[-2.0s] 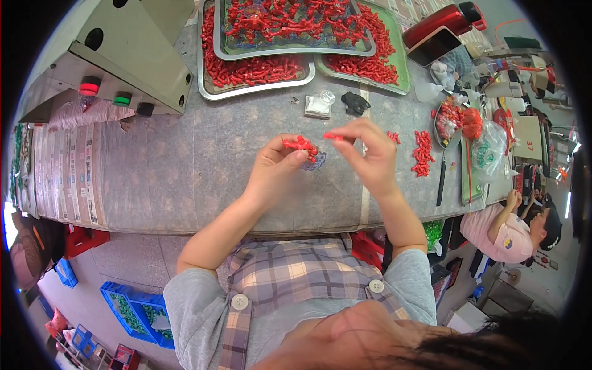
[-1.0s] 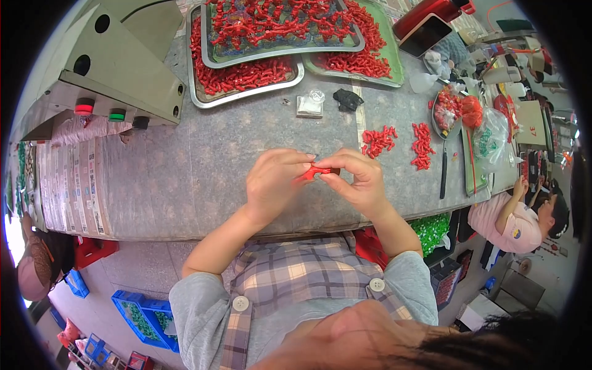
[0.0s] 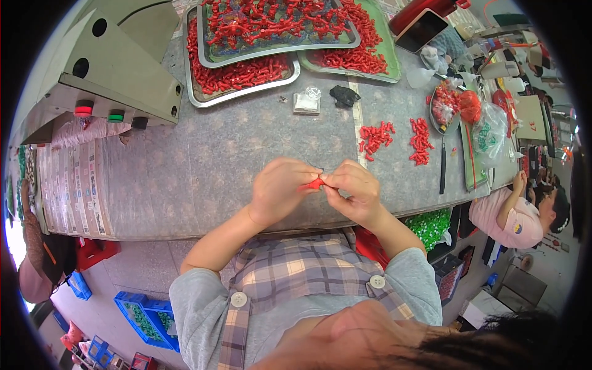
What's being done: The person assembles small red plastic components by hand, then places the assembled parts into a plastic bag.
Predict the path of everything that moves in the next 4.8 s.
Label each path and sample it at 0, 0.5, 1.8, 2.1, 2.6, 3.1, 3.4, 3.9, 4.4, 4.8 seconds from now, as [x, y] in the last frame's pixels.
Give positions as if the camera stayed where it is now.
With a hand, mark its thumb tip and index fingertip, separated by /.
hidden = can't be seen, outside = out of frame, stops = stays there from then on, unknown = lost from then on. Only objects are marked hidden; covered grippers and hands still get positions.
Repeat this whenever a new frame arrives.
red figurine with clear base: [314, 184] [311, 176] [309, 165] [309, 157] [307, 156] [305, 156] stops
small red plastic limb: [327, 186] [329, 177] [321, 163] [321, 157] [320, 155] [316, 155] stops
left hand: [316, 188]/[317, 179] [317, 183]/[311, 173] [313, 170]/[307, 163] [309, 163]/[309, 152] [296, 152]/[302, 149] [294, 153]/[298, 151] stops
right hand: [324, 186]/[325, 180] [323, 178]/[325, 175] [319, 166]/[319, 167] [320, 160]/[320, 159] [316, 159]/[316, 156] stops

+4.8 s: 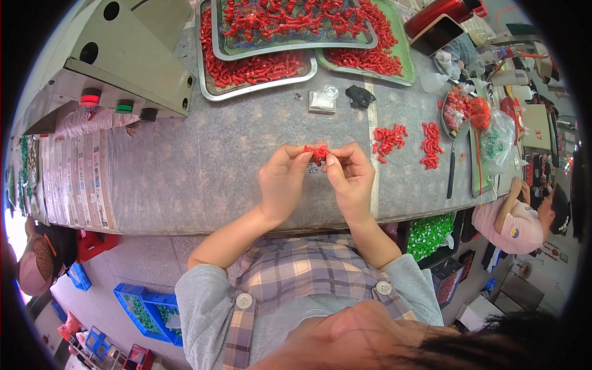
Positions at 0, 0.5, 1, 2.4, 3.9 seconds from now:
red figurine with clear base: [317, 154] [317, 155] [316, 155] [322, 189] [98, 96]
left hand: [306, 151]/[310, 148] [305, 152]/[308, 148] [304, 152]/[308, 148] [313, 186]/[321, 179] [95, 97]/[89, 94]

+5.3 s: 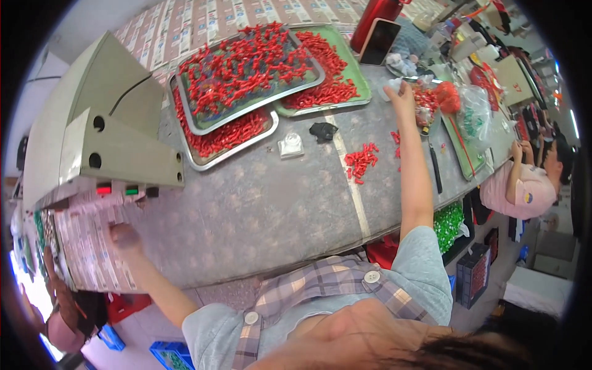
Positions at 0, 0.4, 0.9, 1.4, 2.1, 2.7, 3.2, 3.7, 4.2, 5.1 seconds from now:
small red plastic limb: hidden hidden hidden hidden [315, 182] [305, 199] [293, 141] [291, 138] stops
translucent squeeze bottle: [392, 89] [357, 97] [377, 85] [372, 90] stops
left hand: [106, 224]/[110, 234] [256, 192]/[264, 188] [296, 197]/[295, 189] [289, 205]/[288, 190] [296, 201]/[291, 189] [299, 202]/[299, 197] [285, 187]/[292, 179] [282, 184]/[288, 176] [277, 182]/[285, 174] [274, 181]/[283, 171]
right hand: [385, 84]/[393, 80] [349, 100]/[354, 92] [364, 88]/[367, 85] [365, 114]/[369, 109] [316, 185]/[317, 177] [308, 200]/[306, 194] [299, 138]/[299, 132] [292, 135]/[288, 133] [293, 131]/[293, 127] [297, 137]/[297, 132]

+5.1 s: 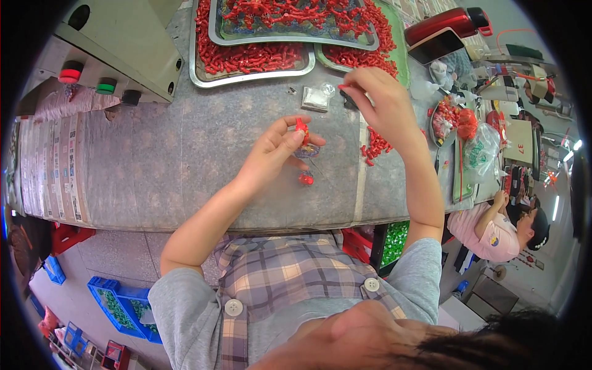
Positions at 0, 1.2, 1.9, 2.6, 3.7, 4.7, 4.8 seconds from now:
red and gold figurine with clear base: [304, 137] [318, 162] [319, 167] [312, 163] [307, 166] [313, 168] [313, 170]
small red plastic limb: [342, 86] [329, 166] [329, 168] [322, 157] [317, 156] [327, 162] [328, 164]
left hand: [302, 127]/[311, 120] [314, 167]/[321, 154] [315, 169]/[323, 158] [313, 153]/[316, 152] [312, 148]/[314, 159] [318, 156]/[318, 160] [319, 157]/[320, 160]
right hand: [349, 93]/[352, 87] [336, 168]/[340, 161] [340, 171]/[342, 165] [326, 162]/[336, 159] [322, 157]/[327, 165] [326, 169]/[333, 166] [327, 171]/[336, 166]

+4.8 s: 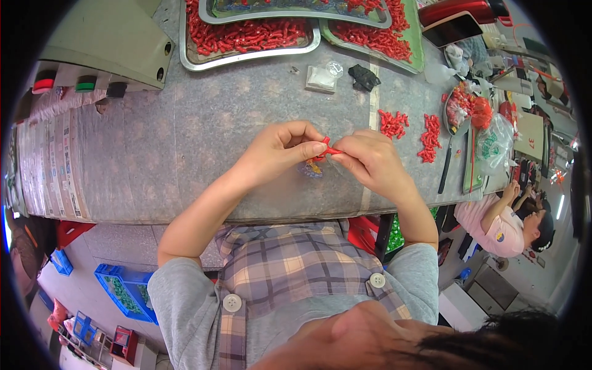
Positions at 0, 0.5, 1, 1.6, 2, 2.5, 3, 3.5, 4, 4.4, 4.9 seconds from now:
red and gold figurine with clear base: [316, 157] [316, 158] [312, 160] [320, 148] [321, 145] [322, 145] [318, 142] [316, 152] [317, 148] stops
small red plastic limb: [334, 151] [334, 150] [327, 149] [332, 133] [333, 130] [332, 128] [331, 128] [331, 146] [337, 158] stops
small black cloth: [364, 78] [364, 78] [364, 78] [364, 78] [362, 79] [329, 150] [373, 88] [380, 88] stops
left hand: [323, 144]/[325, 147] [320, 138]/[324, 145] [321, 138]/[328, 142] [314, 140]/[331, 136] [308, 132]/[333, 136] [320, 147]/[331, 128] [317, 142]/[328, 127] [304, 127]/[329, 144] [319, 162]/[323, 145] stops
right hand: [333, 158]/[342, 153] [335, 156]/[341, 149] [331, 149]/[335, 149] [369, 104]/[367, 89] [376, 92]/[372, 73] [347, 161]/[340, 142] [380, 102]/[385, 81] [338, 149]/[338, 138] [341, 162]/[346, 155] [338, 164]/[343, 158] [340, 166]/[343, 159]

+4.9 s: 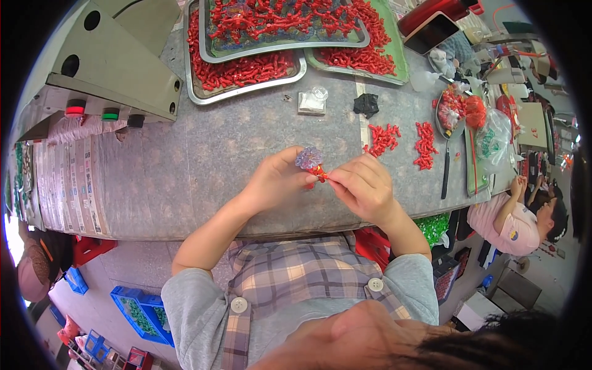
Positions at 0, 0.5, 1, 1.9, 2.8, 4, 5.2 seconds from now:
small red plastic limb: [327, 176] [327, 177] [330, 175] [324, 169] [327, 176] [327, 174] [332, 161]
left hand: [314, 176]/[318, 163] [319, 176]/[321, 163] [318, 173]/[323, 161] [313, 161]/[319, 157] [313, 173]/[320, 158] [316, 177]/[320, 157] [316, 181]/[312, 165]
right hand: [334, 180]/[333, 173] [336, 182]/[334, 175] [336, 179]/[337, 172] [327, 171]/[331, 165] [329, 179]/[332, 173] [332, 177]/[333, 170] [330, 166]/[333, 159]

